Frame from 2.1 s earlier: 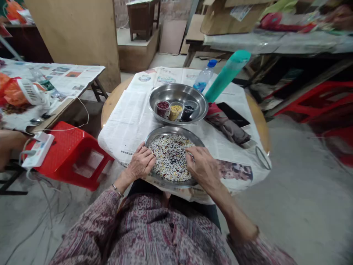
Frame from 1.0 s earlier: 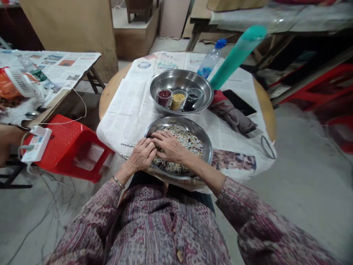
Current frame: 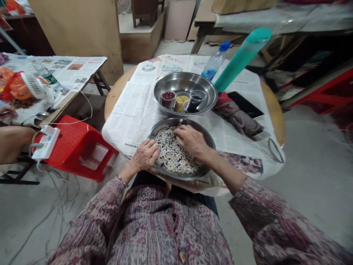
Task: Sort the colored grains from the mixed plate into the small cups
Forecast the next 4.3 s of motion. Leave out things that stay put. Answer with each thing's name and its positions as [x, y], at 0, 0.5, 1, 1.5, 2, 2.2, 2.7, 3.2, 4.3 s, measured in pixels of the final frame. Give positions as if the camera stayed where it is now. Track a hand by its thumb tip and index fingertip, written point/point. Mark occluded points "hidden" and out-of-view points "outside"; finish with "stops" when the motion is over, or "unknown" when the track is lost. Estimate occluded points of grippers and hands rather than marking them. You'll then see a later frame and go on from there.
mixed colored grains: [176, 151] [178, 146] [175, 152] [178, 147] [175, 152] [181, 148] [174, 148] [176, 144] [178, 144]
left hand: [159, 150]/[157, 155] [160, 151]/[158, 155] [159, 151]/[157, 155] [159, 151]/[158, 155] [159, 150]/[158, 155] [158, 150]/[158, 154] [163, 152]/[161, 148] [168, 152]/[173, 145] unknown
right hand: [178, 136]/[173, 136] [169, 150]/[165, 148] [172, 140]/[170, 132] [174, 167]/[167, 167] [169, 142]/[171, 134] [158, 146]/[155, 143] [186, 151]/[181, 149] [178, 153]/[174, 148] [188, 162]/[180, 160]

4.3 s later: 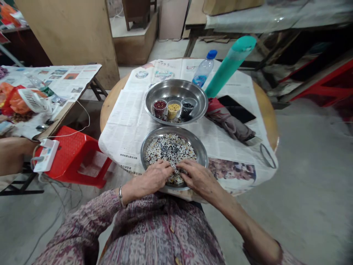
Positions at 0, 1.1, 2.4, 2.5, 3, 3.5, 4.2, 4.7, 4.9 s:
right hand: [182, 171]/[174, 169] [168, 154]/[164, 156] [173, 156]/[169, 153] [170, 160]/[164, 159] [185, 165]/[178, 163] [184, 170]/[179, 168] [187, 170]/[184, 169] [190, 170]/[186, 164] [190, 170]/[185, 165]

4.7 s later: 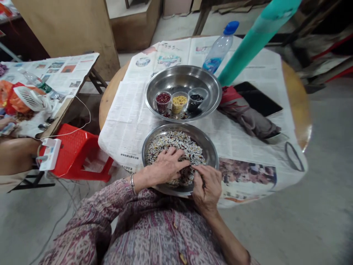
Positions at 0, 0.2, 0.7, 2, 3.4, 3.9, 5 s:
mixed colored grains: [176, 151] [178, 157] [177, 158] [179, 159] [175, 153] [171, 159] [173, 159]
left hand: [180, 171]/[186, 163] [168, 158]/[171, 161] [163, 172]/[167, 155] [177, 151]/[178, 140] [153, 159]/[157, 158] [154, 157]/[154, 159] [155, 158]/[154, 161]
right hand: [196, 174]/[191, 168] [196, 174]/[190, 168] [196, 174]/[190, 169] [198, 174]/[198, 164] [169, 167]/[164, 166] [175, 152]/[175, 153] [174, 104]/[174, 106]

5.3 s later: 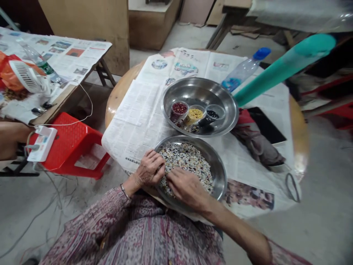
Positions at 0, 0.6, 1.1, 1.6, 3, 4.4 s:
mixed colored grains: [185, 166] [187, 174] [185, 167] [180, 173] [182, 169] [182, 169]
right hand: [170, 178]/[170, 181] [164, 164]/[161, 160] [179, 175]/[174, 174] [185, 159]/[182, 153] [200, 185]/[193, 187] [190, 170]/[183, 163]

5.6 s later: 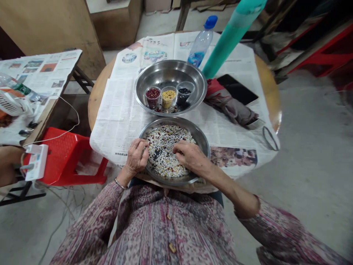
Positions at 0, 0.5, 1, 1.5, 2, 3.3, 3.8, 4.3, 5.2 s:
right hand: [177, 153]/[172, 155] [176, 141]/[169, 139] [156, 164]/[151, 165] [169, 163]/[163, 156] [148, 146]/[148, 144] [166, 168]/[162, 170] [166, 151]/[161, 151] [159, 155]/[157, 154] [177, 152]/[173, 152]

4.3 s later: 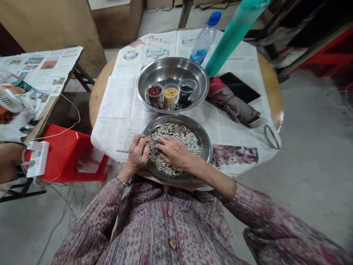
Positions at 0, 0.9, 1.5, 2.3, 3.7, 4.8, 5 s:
left hand: [147, 144]/[151, 145] [147, 144]/[150, 145] [147, 144]/[150, 145] [146, 144]/[150, 143] [159, 155]/[162, 136] [159, 164]/[165, 161] [170, 166]/[177, 167]
right hand: [160, 152]/[157, 152] [178, 150]/[174, 150] [177, 143]/[170, 144] [178, 152]/[174, 153] [189, 149]/[184, 142] [187, 157]/[184, 158] [189, 159]/[187, 162]

